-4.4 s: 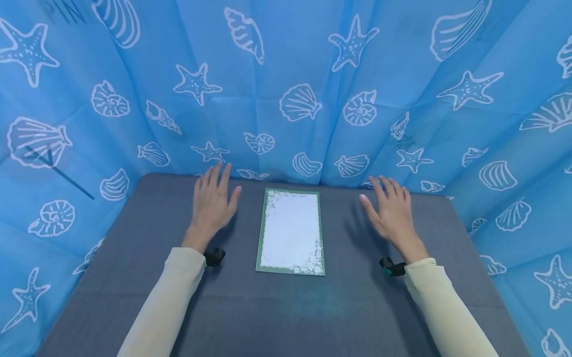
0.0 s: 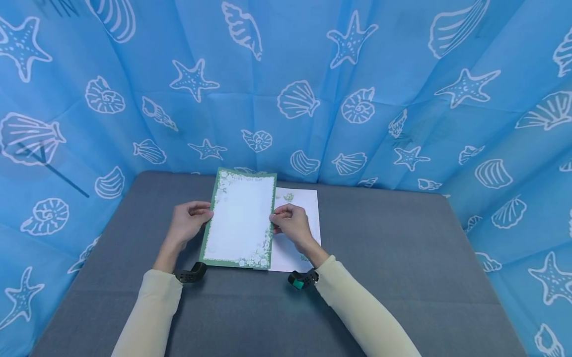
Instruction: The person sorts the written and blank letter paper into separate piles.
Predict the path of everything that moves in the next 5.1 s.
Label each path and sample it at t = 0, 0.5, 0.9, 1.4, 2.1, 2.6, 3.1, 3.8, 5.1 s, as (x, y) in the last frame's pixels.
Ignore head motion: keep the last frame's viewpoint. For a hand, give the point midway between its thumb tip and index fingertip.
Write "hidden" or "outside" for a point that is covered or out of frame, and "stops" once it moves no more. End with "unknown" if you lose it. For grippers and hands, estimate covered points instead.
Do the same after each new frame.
green-bordered letter paper: (240, 218) (222, 221) (217, 222) stops
left hand: (217, 208) (200, 211) (196, 212) (195, 215) (195, 216) (197, 212) (227, 210) (264, 217) (268, 221)
right hand: (277, 215) (258, 217) (254, 219) (252, 222) (251, 222) (253, 218) (269, 215) (307, 218) (323, 224)

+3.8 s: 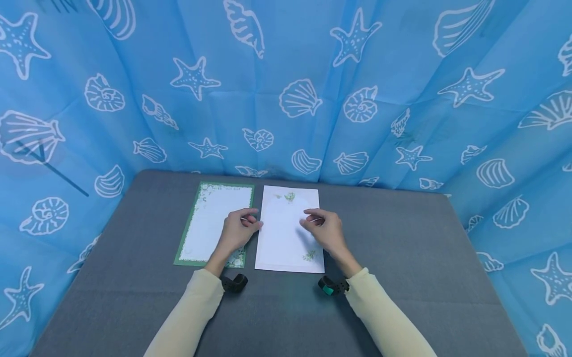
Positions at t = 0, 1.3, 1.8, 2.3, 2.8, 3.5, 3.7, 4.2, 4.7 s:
white letter paper with green motifs: (290, 228) (291, 228) (292, 228) (301, 225) (328, 225) (358, 230) (361, 231) stops
left hand: (265, 217) (269, 220) (270, 217) (280, 213) (303, 216) (333, 220) (336, 220) stops
right hand: (308, 217) (324, 223) (324, 220) (334, 217) (363, 216) (392, 220) (395, 222) (395, 226) (396, 227)

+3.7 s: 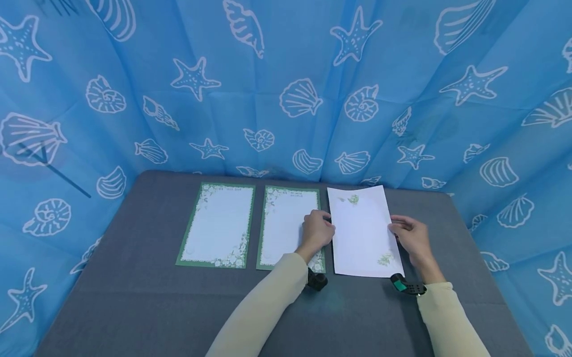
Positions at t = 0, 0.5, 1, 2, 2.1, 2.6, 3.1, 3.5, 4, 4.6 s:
left hand: (338, 220) (338, 221) (339, 221) (312, 216) (306, 216) (278, 213) (268, 217) stops
right hand: (397, 222) (398, 226) (398, 227) (358, 221) (351, 221) (329, 222) (325, 223) stops

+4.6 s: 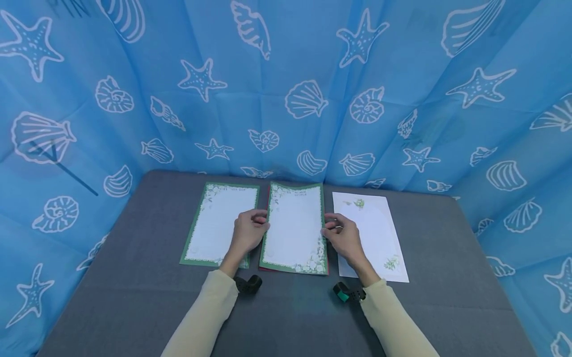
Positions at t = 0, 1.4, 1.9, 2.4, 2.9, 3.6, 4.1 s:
green-bordered letter paper: (295, 227) (236, 218) (224, 222) stops
left hand: (274, 217) (213, 211) (202, 214) (198, 217) (199, 214) (232, 210) (267, 215)
right hand: (328, 222) (271, 212) (260, 218) (259, 220) (260, 219) (287, 217) (311, 219)

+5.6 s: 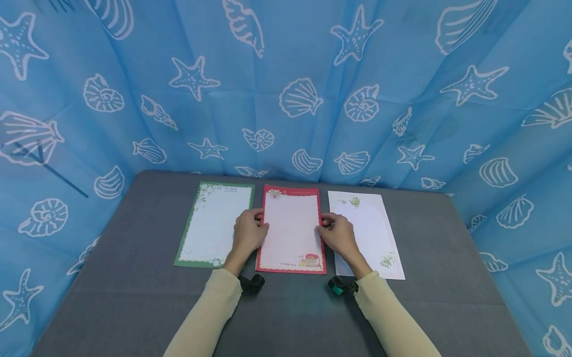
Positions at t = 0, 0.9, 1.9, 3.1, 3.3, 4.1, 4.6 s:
red-bordered letter paper: (291, 229) (291, 226) (311, 223) (358, 230) (362, 231) (365, 234) (365, 235)
left hand: (271, 216) (269, 213) (288, 210) (332, 219) (335, 221) (340, 227) (337, 222)
right hand: (324, 222) (324, 218) (347, 216) (393, 220) (397, 222) stops

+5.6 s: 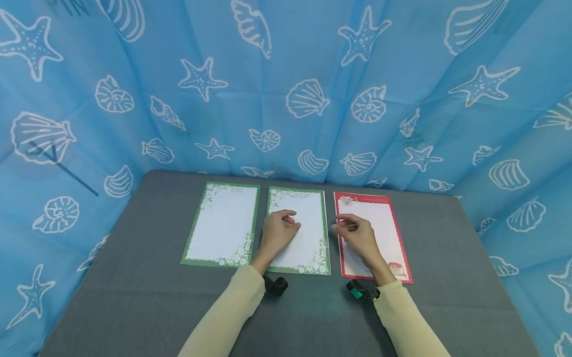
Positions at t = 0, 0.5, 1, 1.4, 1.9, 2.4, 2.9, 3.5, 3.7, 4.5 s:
green-bordered letter paper: (297, 230) (297, 230) (297, 230) (296, 230) (296, 228) (297, 228) (293, 227) (266, 221) (255, 220) (225, 222)
left hand: (303, 217) (289, 216) (277, 218) (276, 219) (275, 216) (276, 218) (272, 216) (245, 211) (233, 210) (204, 211)
right hand: (341, 223) (326, 222) (328, 221) (329, 221) (329, 219) (330, 218) (328, 215) (302, 210) (291, 209) (262, 214)

